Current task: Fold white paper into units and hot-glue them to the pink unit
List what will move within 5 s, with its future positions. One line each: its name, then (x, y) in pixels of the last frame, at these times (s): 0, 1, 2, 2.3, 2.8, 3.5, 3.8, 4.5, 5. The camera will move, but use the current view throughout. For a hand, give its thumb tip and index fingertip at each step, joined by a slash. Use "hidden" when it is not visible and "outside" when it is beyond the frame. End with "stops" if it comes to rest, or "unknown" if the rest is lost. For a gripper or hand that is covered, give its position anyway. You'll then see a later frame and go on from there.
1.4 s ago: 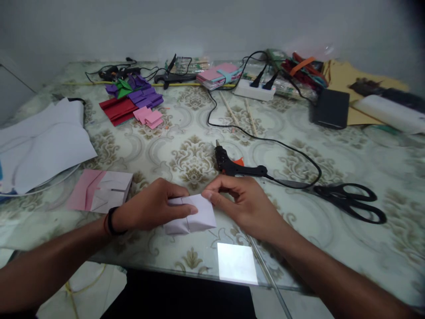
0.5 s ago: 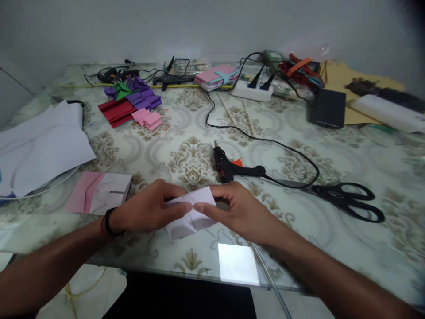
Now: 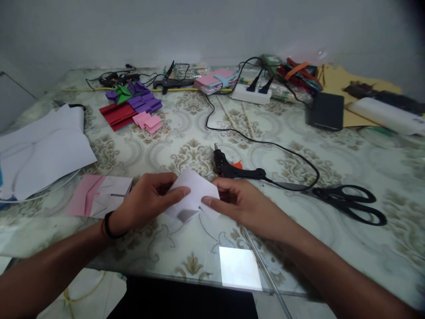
folded white paper unit: (191, 197) (197, 203) (191, 212) (186, 204) (187, 204) (188, 204) stops
black hot glue gun: (228, 169) (228, 169) (228, 169) (226, 171) (241, 156) (226, 190) (222, 191) stops
left hand: (189, 189)/(176, 199) (194, 202)/(184, 215) (189, 197)/(194, 191) (182, 190)/(181, 178) (183, 189)/(182, 177) (183, 190)/(185, 178) (183, 192)/(183, 181) stops
right hand: (200, 200)/(207, 205) (203, 189)/(208, 198) (207, 192)/(205, 194) (240, 177)/(230, 163) (245, 170)/(240, 159) (209, 193)/(224, 203) (206, 195)/(219, 203) (204, 194)/(223, 205) (206, 193)/(225, 204)

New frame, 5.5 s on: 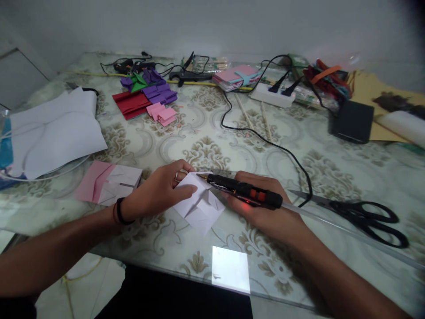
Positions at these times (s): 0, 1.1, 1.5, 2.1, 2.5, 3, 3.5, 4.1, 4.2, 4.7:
folded white paper unit: (199, 203) (197, 195) (196, 191) (195, 189) (194, 189) (196, 189) (196, 193) stops
black hot glue gun: (246, 191) (258, 185) (259, 184) (259, 184) (248, 189) (248, 189) (252, 187) (254, 187) (253, 187) (238, 193)
left hand: (196, 188)/(195, 177) (194, 183)/(193, 172) (194, 181)/(192, 169) (193, 177)/(190, 165) (192, 178)/(191, 165) (193, 179)/(192, 163) (193, 182)/(194, 168) stops
right hand: (222, 192)/(243, 205) (233, 186)/(256, 199) (233, 186)/(257, 198) (232, 186)/(256, 198) (227, 190)/(243, 201) (226, 191)/(246, 203) (231, 189)/(252, 200) (232, 187)/(254, 200) (232, 187)/(254, 200) (223, 194)/(238, 205)

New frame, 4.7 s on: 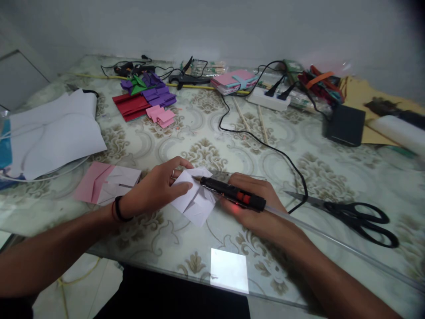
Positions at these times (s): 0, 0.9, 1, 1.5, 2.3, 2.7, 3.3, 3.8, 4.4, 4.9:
folded white paper unit: (195, 196) (193, 194) (192, 194) (191, 192) (203, 201) (204, 207) (201, 202) (206, 201) (202, 205) (203, 207)
black hot glue gun: (234, 194) (237, 192) (243, 190) (264, 165) (254, 165) stops
left hand: (191, 185)/(193, 172) (189, 183)/(191, 170) (188, 183)/(191, 170) (189, 182)/(190, 169) (199, 190)/(199, 173) (199, 196)/(203, 177) (200, 190)/(197, 172) (201, 191)/(199, 173) (191, 180)/(199, 168) (200, 196)/(203, 174)
right hand: (220, 195)/(234, 206) (220, 192)/(237, 203) (221, 190)/(239, 201) (249, 173)/(264, 177) (220, 192)/(215, 190) (212, 197)/(219, 205) (229, 182)/(233, 199) (225, 187)/(214, 177) (220, 195)/(200, 185) (217, 193)/(208, 185)

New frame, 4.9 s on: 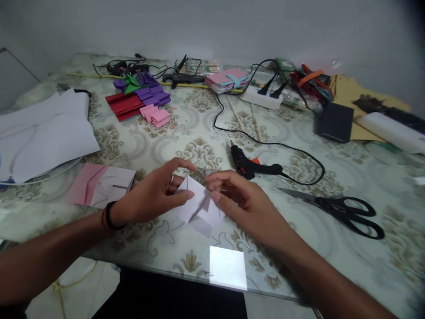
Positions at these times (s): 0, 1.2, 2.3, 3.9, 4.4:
folded white paper unit: (197, 206) (195, 213) (193, 215) (192, 210) (192, 210)
left hand: (194, 195)/(197, 173) (203, 207)/(192, 215) (203, 208)/(196, 215) (196, 208)/(187, 212) (198, 209)/(189, 213)

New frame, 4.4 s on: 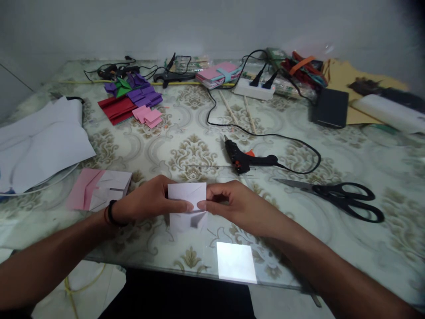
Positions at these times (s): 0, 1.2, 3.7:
right hand: (193, 207)/(204, 214) (194, 195)/(206, 206) (195, 207)/(191, 206)

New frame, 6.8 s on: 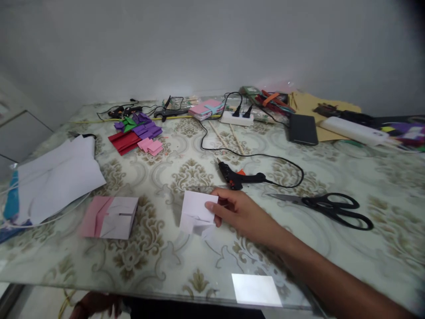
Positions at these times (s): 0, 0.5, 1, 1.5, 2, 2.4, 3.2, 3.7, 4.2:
folded white paper unit: (198, 214) (198, 222) (203, 223) (200, 225) (193, 204) (202, 217) (198, 217) stops
black hot glue gun: (232, 176) (232, 176) (232, 176) (232, 176) (232, 176) (232, 176) (235, 178) (251, 167) (247, 205)
right hand: (205, 203)/(213, 214) (206, 214)/(213, 224) (207, 212)/(211, 221) (208, 207)/(216, 220) (202, 226)/(201, 183) (207, 208)/(201, 201) (249, 183)/(237, 170) (238, 175)/(244, 177) (227, 207)/(234, 210)

